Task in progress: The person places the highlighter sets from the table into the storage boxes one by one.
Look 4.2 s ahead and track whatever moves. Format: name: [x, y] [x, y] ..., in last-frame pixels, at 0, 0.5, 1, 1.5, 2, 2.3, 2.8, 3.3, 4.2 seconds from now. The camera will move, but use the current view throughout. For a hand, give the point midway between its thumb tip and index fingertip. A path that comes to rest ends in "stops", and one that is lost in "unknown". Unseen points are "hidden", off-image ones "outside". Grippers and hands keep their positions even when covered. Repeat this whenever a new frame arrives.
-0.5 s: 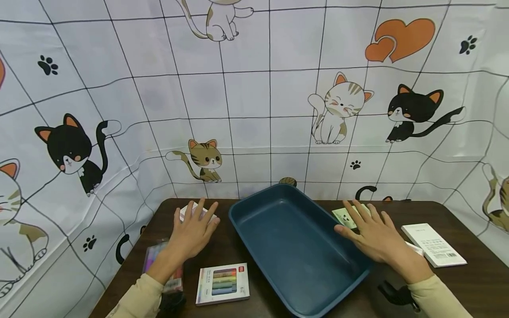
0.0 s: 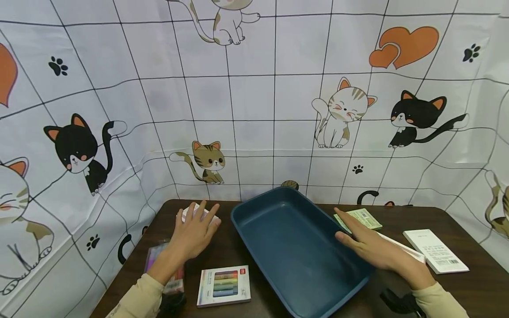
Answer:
left hand: [216, 212] [210, 218] [208, 225] [206, 231] [203, 234] [202, 233] [207, 237] [215, 244] [209, 274]
right hand: [332, 218] [339, 224] [341, 236] [343, 244] [346, 246] stops

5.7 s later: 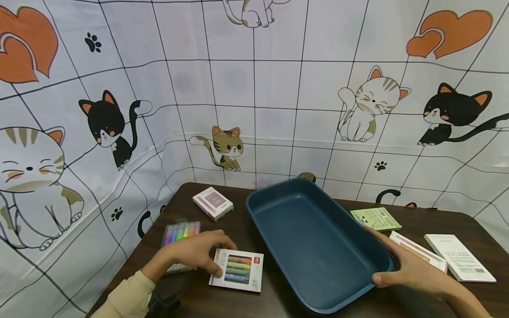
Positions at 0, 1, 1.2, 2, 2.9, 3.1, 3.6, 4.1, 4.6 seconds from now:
white highlighter box with rainbow window: [237, 270] [234, 279] [238, 275] [267, 257] [299, 246] [302, 247] [309, 240] [314, 236] [324, 241]
left hand: [228, 261] [224, 262] [229, 259] [257, 242] [285, 237] [288, 236] [294, 230] [298, 228] [309, 237]

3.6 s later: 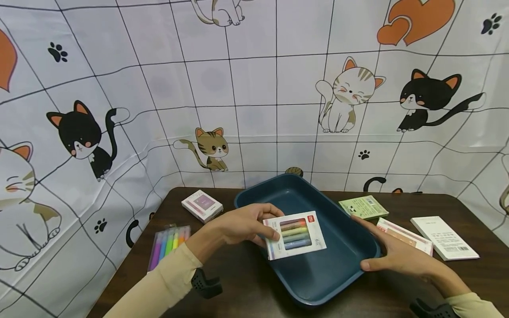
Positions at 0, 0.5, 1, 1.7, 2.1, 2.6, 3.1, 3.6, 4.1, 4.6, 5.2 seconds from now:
white highlighter box with rainbow window: [294, 235] [299, 230] [309, 234] [317, 242] [322, 249] [326, 256] stops
left hand: [279, 226] [284, 224] [295, 231] [302, 237] [309, 246] [315, 249] [319, 245] [318, 230] [311, 224] [287, 211] [255, 205]

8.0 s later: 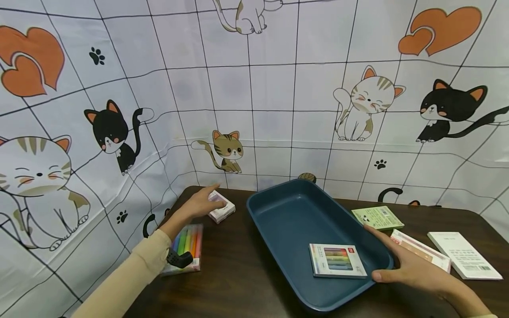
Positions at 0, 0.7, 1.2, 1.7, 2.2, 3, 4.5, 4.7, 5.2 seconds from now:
white and pink highlighter box: [218, 205] [218, 205] [217, 204] [217, 205] [217, 203] [216, 203] [231, 196] [237, 197] [248, 203]
left hand: [219, 193] [214, 195] [211, 200] [211, 202] [211, 198] [207, 195] [220, 183] [225, 184] [234, 188]

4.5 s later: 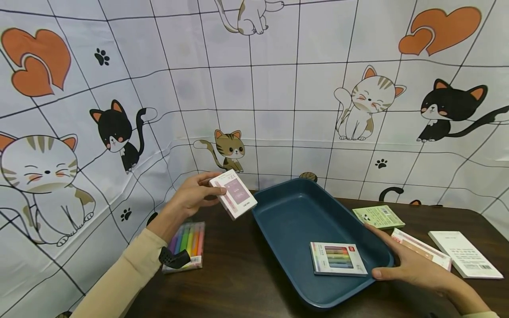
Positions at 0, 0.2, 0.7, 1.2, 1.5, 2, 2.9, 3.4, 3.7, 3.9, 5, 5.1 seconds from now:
white and pink highlighter box: [233, 193] [238, 195] [248, 200] [261, 206] [264, 208] [279, 210] [302, 224] [317, 241] [320, 250] [321, 251] [310, 266] [310, 266]
left hand: [222, 182] [227, 183] [236, 187] [246, 193] [249, 194] [265, 195] [289, 205] [306, 219] [309, 226] [310, 227] [294, 216] [290, 216]

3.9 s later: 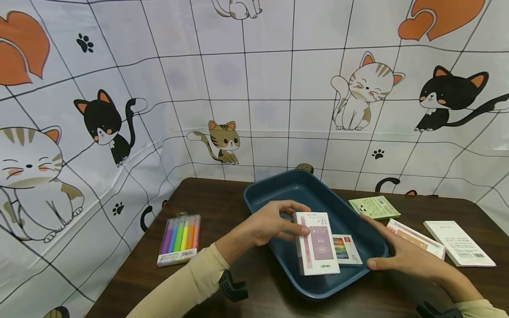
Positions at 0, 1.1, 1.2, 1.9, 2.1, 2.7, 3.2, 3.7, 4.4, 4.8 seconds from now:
white and pink highlighter box: [317, 243] [305, 258] stops
left hand: [305, 220] [289, 209] [285, 209] [261, 204] [253, 203] [227, 199] [215, 198] [207, 196] [202, 204] [198, 208]

